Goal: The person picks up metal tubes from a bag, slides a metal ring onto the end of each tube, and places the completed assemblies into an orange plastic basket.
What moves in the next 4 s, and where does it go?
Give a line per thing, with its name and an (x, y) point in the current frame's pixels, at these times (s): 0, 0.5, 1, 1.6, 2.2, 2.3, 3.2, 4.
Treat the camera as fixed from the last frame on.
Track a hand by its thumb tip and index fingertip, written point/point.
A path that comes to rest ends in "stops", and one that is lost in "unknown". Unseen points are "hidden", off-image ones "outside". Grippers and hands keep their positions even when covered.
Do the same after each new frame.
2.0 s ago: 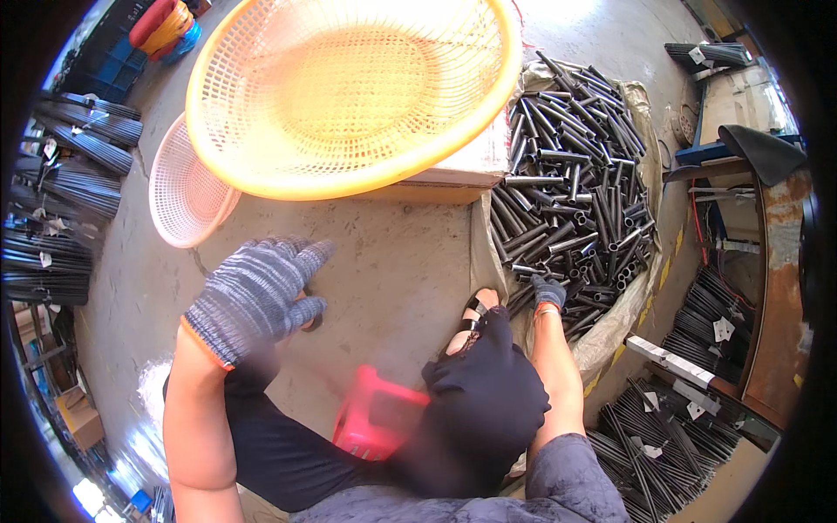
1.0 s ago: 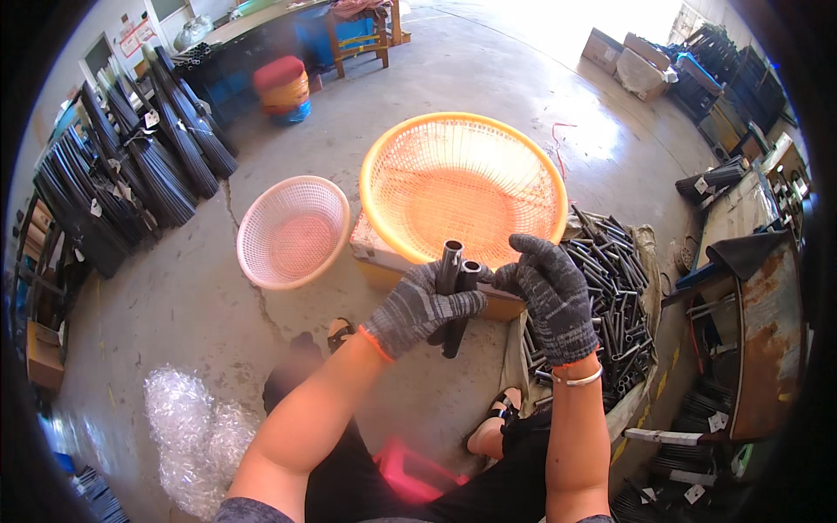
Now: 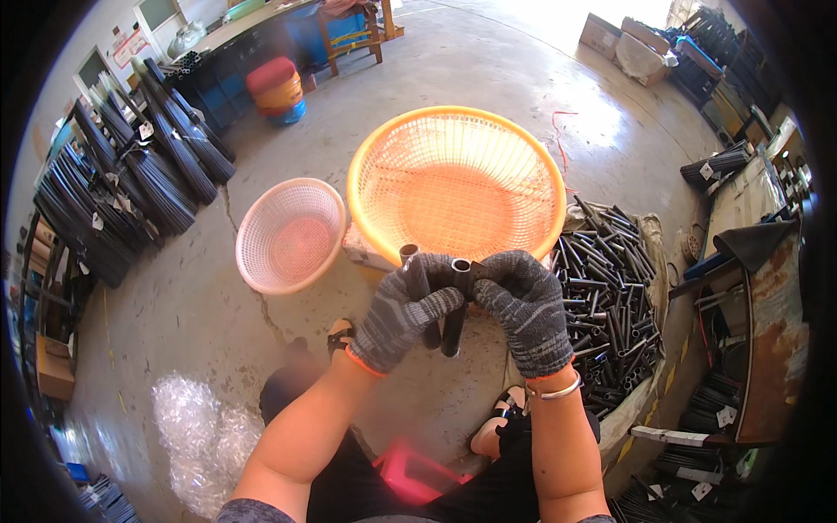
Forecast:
dark metal tube: (420, 295) (427, 299) (425, 302) (418, 300) (422, 298) (423, 295) (441, 301) (433, 328)
dark metal tube: (455, 307) (458, 316) (456, 321) (451, 317) (452, 315) (452, 315) (457, 310) (454, 342)
small flat metal blade: (481, 272) (486, 281) (489, 273) (462, 281) (483, 281) (487, 280) (482, 282) hidden
left hand: (456, 300)/(461, 269) (460, 298)/(468, 273) (454, 300)/(465, 273) (447, 288)/(458, 265) (459, 306)/(458, 278) (461, 311)/(465, 287) (462, 316)/(467, 291) (463, 347)/(473, 313)
right hand: (478, 292)/(482, 270) (505, 275)/(512, 261) (508, 269)/(513, 251) (482, 287)/(487, 275) (487, 292)/(493, 274) (486, 292)/(490, 277) (488, 292)/(487, 286) (514, 295)/(518, 292)

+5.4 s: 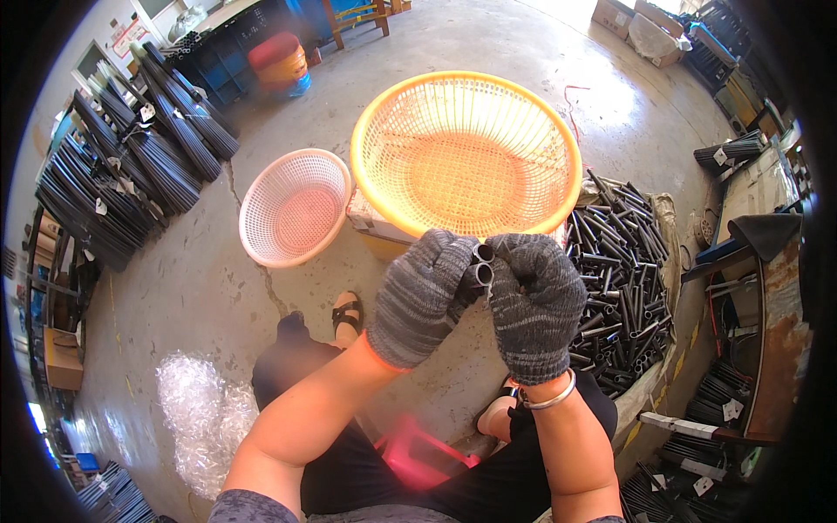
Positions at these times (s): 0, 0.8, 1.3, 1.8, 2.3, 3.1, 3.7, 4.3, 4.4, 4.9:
dark metal tube: (473, 264) (444, 316) (450, 257) (431, 276) (439, 277) (437, 328) (442, 329) (442, 166) stops
dark metal tube: (469, 288) (463, 327) (452, 272) (442, 296) (453, 287) (450, 341) (458, 338) (477, 143) stops
small flat metal blade: hidden hidden hidden (508, 243) (489, 262) (571, 232) (624, 212) (618, 212) (625, 213) (666, 226)
left hand: (468, 276)/(474, 245) (473, 344)/(498, 321) (473, 295)/(473, 245) (479, 293)/(466, 249) (482, 309)/(474, 277) (477, 339)/(496, 314) (484, 307)/(492, 298) (401, 222)/(422, 212) (404, 223)/(426, 211) (443, 238)/(457, 223)
right hand: (499, 264)/(502, 252) (535, 248)/(538, 241) (499, 283)/(513, 276) (502, 265)/(513, 256) (491, 279)/(497, 261) (554, 240)/(566, 237) (627, 216)/(629, 214) (623, 216)/(626, 216) (630, 215)/(635, 217) (685, 232)/(690, 229)

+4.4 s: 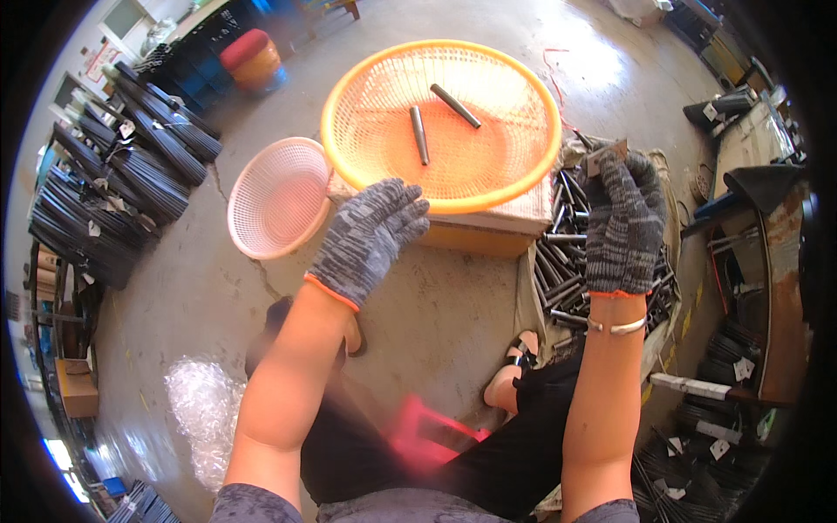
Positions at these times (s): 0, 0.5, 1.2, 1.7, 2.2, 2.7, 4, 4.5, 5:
dark metal tube: hidden hidden hidden hidden hidden hidden (571, 396) (570, 394) (571, 366)
small flat metal blade: (605, 157) (654, 170) (577, 359) (556, 340) (554, 350) (552, 361) hidden hidden hidden
left hand: (377, 194)/(399, 180) (414, 203)/(429, 187) (410, 225)/(420, 209) (427, 244)/(430, 221) (412, 251)/(416, 223) (425, 252)/(425, 225) (424, 257)/(429, 228) (429, 262)/(432, 232) (427, 264)/(430, 233)
right hand: (612, 158)/(617, 160) (676, 175)/(681, 172) (575, 356)/(576, 361) (560, 341)/(561, 342) (559, 355)/(561, 352) (565, 370)/(565, 369) (581, 353)/(588, 351) (570, 391)/(580, 388) (558, 365)/(560, 368)

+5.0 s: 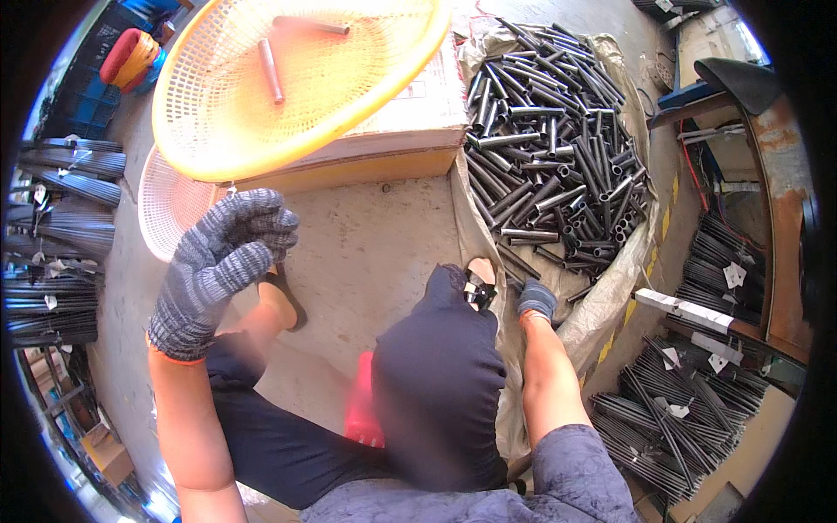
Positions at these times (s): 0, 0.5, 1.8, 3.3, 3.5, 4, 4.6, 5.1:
dark metal tube: (519, 285) (493, 220) (239, 214) (284, 245) (282, 238) (275, 185) (282, 178) (275, 232)
dark metal tube: (534, 296) (509, 247) (267, 242) (304, 264) (297, 249) (287, 199) (296, 194) (300, 252)
small flat metal blade: hidden hidden (254, 176) hidden hidden hidden hidden (237, 172)
left hand: (262, 255)/(270, 203) (308, 275)/(307, 196) (257, 222)/(252, 185) (288, 291)/(296, 251) (274, 262)/(272, 225) (253, 221)/(224, 203) (257, 216)/(230, 201) (269, 291)/(248, 232)
right hand: (523, 284)/(526, 287) (484, 248)/(499, 236) (283, 196)/(271, 170) (395, 34)/(407, 11) (330, 104)/(327, 72) (236, 227)/(223, 210) (237, 203)/(222, 198) (252, 161)/(246, 148)

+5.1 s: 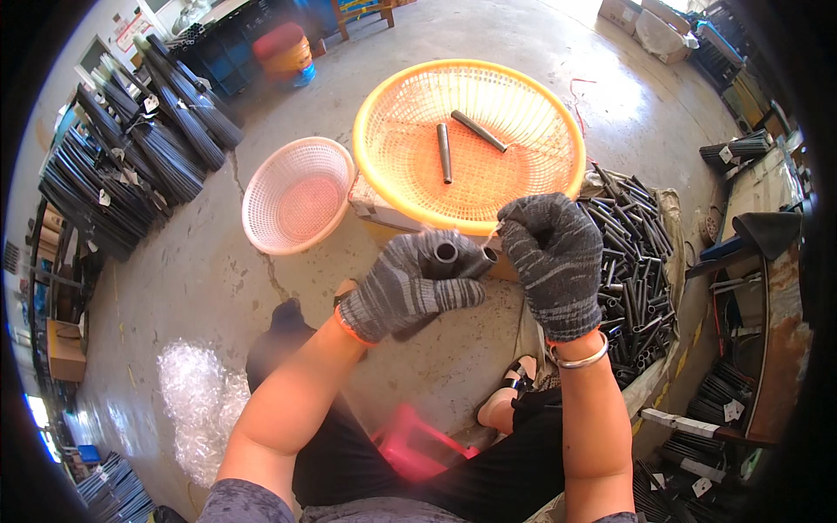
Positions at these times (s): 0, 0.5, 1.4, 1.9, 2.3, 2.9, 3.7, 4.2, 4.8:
dark metal tube: (432, 272) (432, 285) (429, 145) stops
dark metal tube: (449, 293) (453, 284) (435, 160) stops
dark metal tube: hidden hidden hidden hidden (561, 424) (564, 425) (594, 367) (527, 278) (352, 198)
dark metal tube: hidden hidden hidden hidden (561, 366) (561, 366) (563, 362) (514, 291) (424, 221)
small flat metal blade: (498, 229) (592, 185) (603, 184) (643, 170) (601, 374) (544, 410) (571, 356) hidden hidden
left hand: (478, 299)/(481, 262) (468, 294)/(478, 280) (409, 208)/(426, 199) (416, 205)/(433, 196) (412, 226)/(431, 214) (448, 253)/(457, 237) (449, 266)/(454, 241) (503, 280)/(514, 255) (428, 206)/(433, 186)
right hand: (508, 228)/(513, 221) (592, 188)/(598, 184) (608, 183)/(610, 182) (659, 180)/(657, 174) (598, 374)/(599, 376) (549, 413)/(548, 413) (571, 357)/(576, 357) (549, 323)/(564, 317) (448, 306)/(444, 286)

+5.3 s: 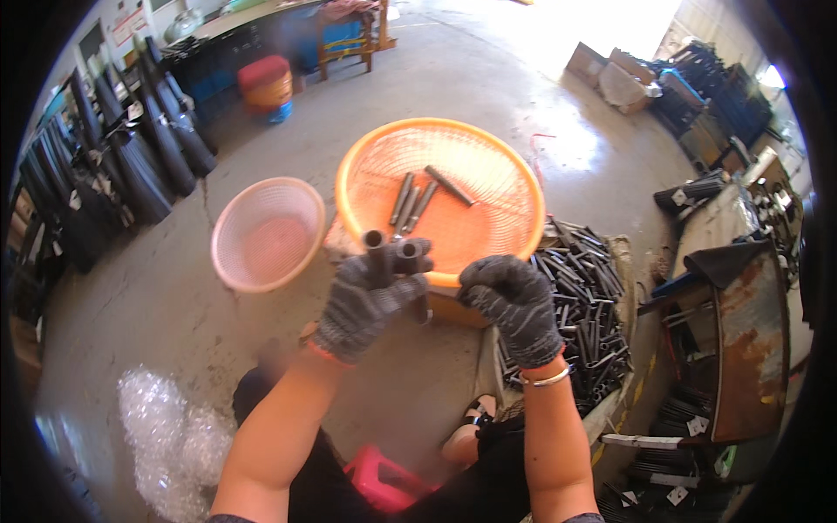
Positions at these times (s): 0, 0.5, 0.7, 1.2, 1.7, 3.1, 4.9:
dark metal tube: (379, 264) (420, 286) (421, 290) (433, 293) (435, 340) (421, 306) (416, 313)
dark metal tube: (415, 282) (439, 315) (440, 314) (448, 304) hidden (437, 323) (435, 316)
small flat metal blade: hidden (473, 278) (472, 282) (468, 292) hidden (456, 285) hidden
left hand: (419, 283)/(421, 250) (446, 311)/(449, 277) (449, 315)/(453, 284) (450, 328)/(458, 301) (447, 357)/(461, 324) (448, 324)/(452, 293) (444, 334)/(453, 305)
right hand: (471, 299)/(472, 286) (476, 291)/(478, 274) (475, 294)/(478, 278) (476, 292)/(479, 285) (528, 258)/(539, 254) (458, 299)/(463, 289) (512, 266)/(530, 260)

